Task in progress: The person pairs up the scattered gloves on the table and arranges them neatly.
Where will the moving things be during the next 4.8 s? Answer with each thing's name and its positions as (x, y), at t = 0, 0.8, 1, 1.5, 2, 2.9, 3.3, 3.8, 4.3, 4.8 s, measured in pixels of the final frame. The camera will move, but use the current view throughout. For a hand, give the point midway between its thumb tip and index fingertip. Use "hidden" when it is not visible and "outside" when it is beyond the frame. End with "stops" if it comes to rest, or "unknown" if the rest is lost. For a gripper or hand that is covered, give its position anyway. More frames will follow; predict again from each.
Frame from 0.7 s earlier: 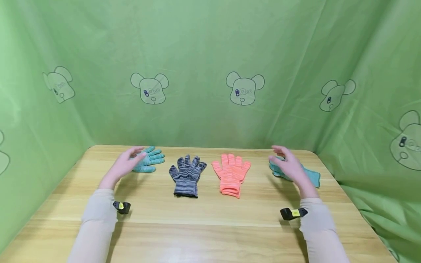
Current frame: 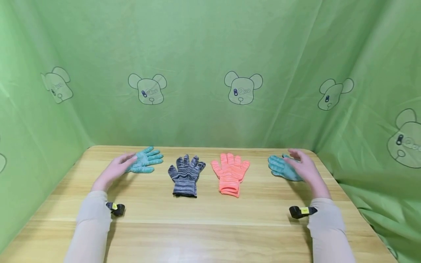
teal knit glove: (141, 161) (140, 161) (140, 161) (140, 164) (140, 166) (141, 168) (142, 168) (144, 169) (146, 171) (148, 173)
teal knit glove: (285, 168) (286, 168) (286, 168) (285, 168) (284, 169) (282, 170) (281, 170) (280, 170) (277, 171) (275, 171)
left hand: (147, 155) (147, 159) (147, 161) (145, 163) (145, 164) (149, 164) (150, 169) (151, 172) stops
right hand: (295, 152) (301, 164) (302, 165) (303, 167) (302, 168) (299, 168) (297, 172) (296, 173) (292, 174) (291, 173)

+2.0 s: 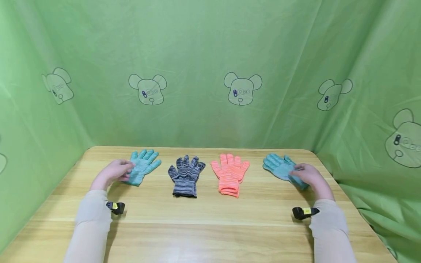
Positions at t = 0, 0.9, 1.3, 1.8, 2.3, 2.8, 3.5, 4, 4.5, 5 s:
teal knit glove: (140, 167) (141, 168) (142, 168) (143, 169) (146, 171) (148, 175) (148, 175) (147, 179) stops
teal knit glove: (284, 169) (282, 171) (280, 171) (279, 170) (276, 171) (274, 171) (275, 170) (276, 167) (274, 163) (270, 159)
left hand: (145, 164) (149, 164) (150, 169) (151, 172) (153, 174) (154, 174) (153, 174) (153, 170) (152, 165) (153, 161)
right hand: (301, 168) (299, 168) (296, 173) (295, 173) (292, 174) (290, 173) (293, 171) (293, 166) (291, 162) (287, 159)

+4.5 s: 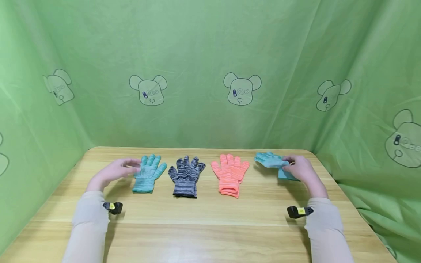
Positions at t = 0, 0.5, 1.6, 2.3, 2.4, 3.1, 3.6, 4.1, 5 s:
teal knit glove: (274, 162) (270, 158) (245, 151) (222, 149) (220, 148) (205, 150) (194, 152) (188, 155) (176, 155)
left hand: (152, 165) (153, 161) (155, 148) (154, 144) (154, 143) (162, 144) (169, 146) (175, 151) (178, 153)
right hand: (291, 162) (287, 159) (264, 151) (241, 149) (239, 149) (224, 150) (214, 151) (209, 153) (198, 156)

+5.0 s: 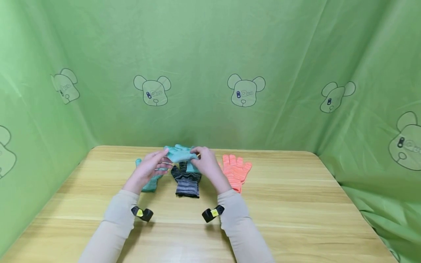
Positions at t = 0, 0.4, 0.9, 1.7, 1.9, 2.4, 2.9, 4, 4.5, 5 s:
teal knit glove: (180, 155) (175, 155) (171, 156) (167, 156) (167, 156) (167, 154) (166, 154) (160, 155) (156, 157) (153, 159)
left hand: (181, 152) (180, 154) (177, 154) (173, 153) (173, 153) (172, 152) (171, 152) (164, 150) (161, 149) (157, 149)
right hand: (201, 156) (196, 156) (191, 157) (187, 157) (186, 157) (186, 154) (185, 155) (180, 157) (176, 161) (173, 165)

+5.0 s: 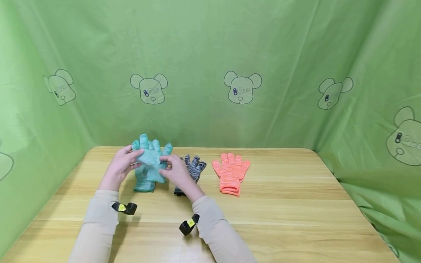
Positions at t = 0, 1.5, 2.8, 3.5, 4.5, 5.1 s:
teal knit glove: (151, 158) (146, 165) (145, 169) stops
left hand: (155, 148) (151, 151) (150, 157) (150, 157) (148, 155) (149, 162)
right hand: (170, 164) (163, 173) (160, 180) stops

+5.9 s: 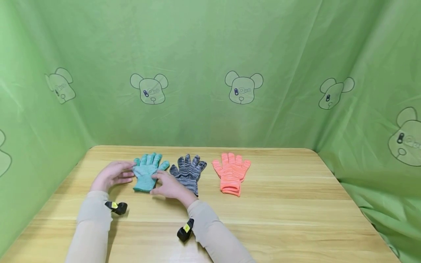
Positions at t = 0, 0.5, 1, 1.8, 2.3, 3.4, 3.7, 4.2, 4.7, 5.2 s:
left hand: (147, 164) (144, 160) (147, 159) (150, 157) (150, 157) (150, 159) (150, 159) (149, 159) (150, 154) (154, 157)
right hand: (162, 182) (165, 173) (173, 161) (171, 153) (169, 153) (166, 158) (167, 158) (169, 158) (166, 154) (162, 160)

